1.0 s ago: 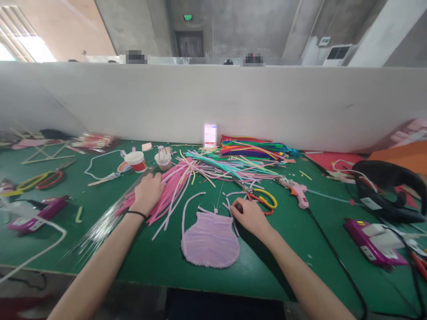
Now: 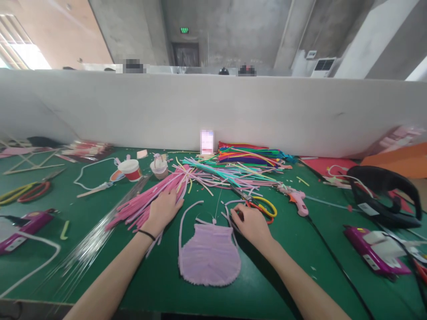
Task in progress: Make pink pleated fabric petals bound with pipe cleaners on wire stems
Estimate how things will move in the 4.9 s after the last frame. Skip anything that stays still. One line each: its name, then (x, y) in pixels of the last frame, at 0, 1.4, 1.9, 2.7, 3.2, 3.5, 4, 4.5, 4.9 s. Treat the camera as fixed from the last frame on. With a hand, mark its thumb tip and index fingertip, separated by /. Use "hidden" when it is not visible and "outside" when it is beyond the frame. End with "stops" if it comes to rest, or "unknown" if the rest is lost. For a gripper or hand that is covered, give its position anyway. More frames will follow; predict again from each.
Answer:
lilac pleated petal on wire stem: (209, 255) (222, 256) (223, 256) (222, 257) (210, 257) (211, 259) (207, 240) (206, 261) (207, 259)
long lilac pipe cleaner: (175, 194) (238, 196) (258, 224) (246, 224) (240, 225) (240, 226) (246, 226) (255, 227) (248, 230)
left hand: (182, 199)/(177, 197) (229, 282)/(223, 231) (230, 276)/(223, 231) (229, 268)/(222, 235) (205, 222)/(204, 222) (205, 226)/(207, 225) (205, 211)/(208, 211) (214, 222)/(216, 226) (209, 215)/(210, 219)
right hand: (233, 212)/(234, 217) (256, 202)/(252, 200) (277, 224)/(268, 222) (262, 220)/(256, 221) (257, 225)/(249, 226) (253, 227)/(248, 229) (264, 242)/(256, 232) (289, 234)/(248, 221) (244, 232)/(238, 237)

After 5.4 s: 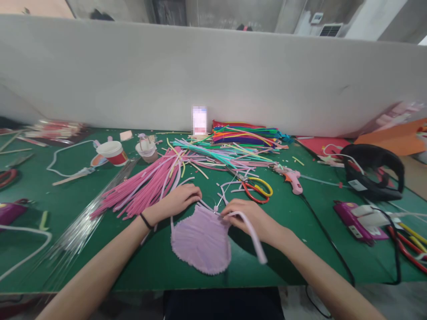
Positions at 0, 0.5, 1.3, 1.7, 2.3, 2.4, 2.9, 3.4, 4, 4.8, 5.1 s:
lilac pleated petal on wire stem: (202, 240) (196, 241) (197, 243) (196, 243) (194, 249) (194, 248) (192, 250) (194, 244) (202, 225) (198, 222) (199, 226)
long lilac pipe cleaner: (240, 214) (224, 225) (211, 193) (222, 194) (214, 184) (208, 185) (198, 183) (189, 194) (180, 189) (175, 188) (178, 191)
left hand: (201, 197)/(200, 202) (200, 197)/(197, 202) (201, 207)/(203, 210) (204, 209)/(204, 204) (210, 213)/(207, 200) (211, 211)/(207, 195) (211, 204)/(207, 200) (203, 200)/(199, 201) (192, 192)/(188, 195) (194, 190)/(198, 184) (204, 201)/(205, 195)
right hand: (226, 218)/(221, 220) (219, 218)/(213, 223) (212, 213)/(212, 216) (215, 211)/(212, 214) (209, 211)/(209, 210) (209, 210)/(208, 214) (204, 213)/(208, 212) (210, 206)/(208, 209) (225, 197)/(228, 201) (221, 195)/(220, 196) (223, 198)/(222, 199)

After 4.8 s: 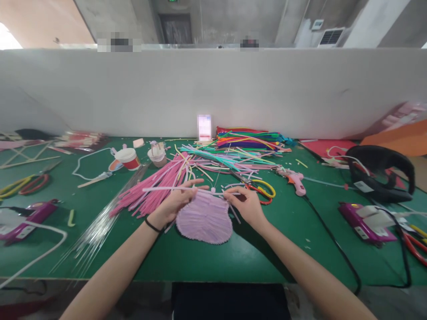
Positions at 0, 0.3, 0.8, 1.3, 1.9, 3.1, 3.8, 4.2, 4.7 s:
long lilac pipe cleaner: (183, 188) (186, 192) (180, 193) (178, 193) (177, 189) (180, 192) (178, 191) (180, 198) (174, 196)
left hand: (200, 190)/(204, 186) (209, 201)/(211, 196) (207, 198)/(209, 193) (207, 199)/(208, 192) (205, 196)/(206, 188) (209, 195)/(206, 195) (205, 193)/(204, 194) (209, 197)/(203, 197) (210, 196)/(205, 193)
right hand: (225, 195)/(224, 196) (227, 198)/(226, 200) (227, 198)/(221, 199) (222, 201)/(219, 202) (234, 188)/(235, 179) (222, 196)/(228, 202) (227, 195)/(229, 198) (226, 193)/(228, 196) (215, 206)/(213, 202)

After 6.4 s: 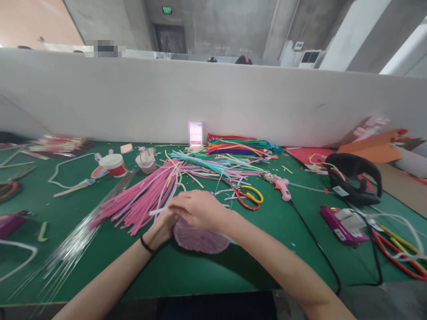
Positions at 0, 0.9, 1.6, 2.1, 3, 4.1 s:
lilac pleated petal on wire stem: hidden (203, 227) (203, 227) (204, 240) (203, 219) (207, 210)
long lilac pipe cleaner: (163, 211) (202, 200) (200, 187) (194, 201) (198, 193) (214, 192)
right hand: (176, 211)/(169, 210) (212, 186)/(209, 186) (230, 137)/(226, 132) (201, 203)/(198, 198) (216, 182)/(208, 190) (217, 195)/(215, 197)

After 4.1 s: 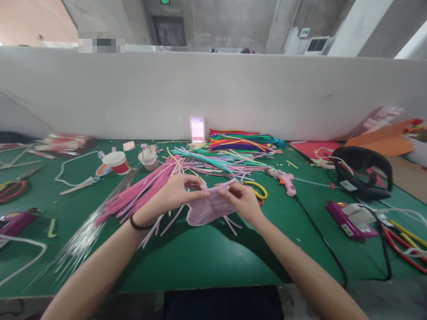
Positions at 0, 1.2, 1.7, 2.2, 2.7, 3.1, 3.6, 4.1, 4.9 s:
lilac pleated petal on wire stem: (209, 206) (215, 198) (215, 198) (216, 197) (218, 199) (218, 199) (218, 199) (224, 193) (210, 210)
long lilac pipe cleaner: (216, 188) (224, 181) (225, 180) (224, 179) (225, 181) (226, 181) (226, 183) (227, 173) (217, 186)
left hand: (208, 194)/(207, 192) (217, 182)/(212, 185) (220, 182)/(218, 183) (218, 180)/(214, 181) (222, 184)/(220, 184) (223, 186)/(220, 184) (221, 186)/(220, 184) (216, 173)/(214, 177) (218, 179)/(213, 183)
right hand: (219, 191)/(217, 193) (236, 181)/(231, 180) (237, 182)/(233, 181) (236, 182)/(231, 179) (233, 183)/(234, 182) (234, 183)/(235, 182) (233, 186)/(233, 183) (245, 177)/(246, 179) (223, 195)/(220, 190)

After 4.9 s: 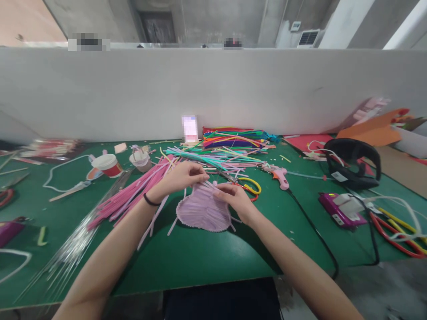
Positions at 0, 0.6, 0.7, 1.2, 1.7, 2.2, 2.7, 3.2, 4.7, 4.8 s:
lilac pleated petal on wire stem: (204, 209) (211, 210) (212, 211) (214, 206) (214, 203) (208, 197) (209, 212) (204, 213) (210, 200) (209, 200)
long lilac pipe cleaner: (209, 185) (215, 187) (215, 188) (211, 183) (213, 180) (205, 174) (215, 183) (217, 189) (215, 180) (214, 180)
left hand: (209, 178)/(206, 182) (215, 187)/(211, 191) (213, 187)/(209, 190) (202, 181)/(201, 185) (201, 178)/(202, 181) (201, 168)/(201, 171) (216, 181)/(218, 181) (219, 181)/(219, 181) (204, 181)/(200, 186) (204, 181)/(200, 186)
right hand: (215, 193)/(213, 188) (216, 189)/(216, 190) (216, 189)/(217, 191) (220, 186)/(221, 189) (223, 185)/(224, 186) (232, 208)/(210, 181) (219, 187)/(218, 181) (221, 185)/(222, 182) (229, 178)/(225, 182) (227, 178)/(224, 182)

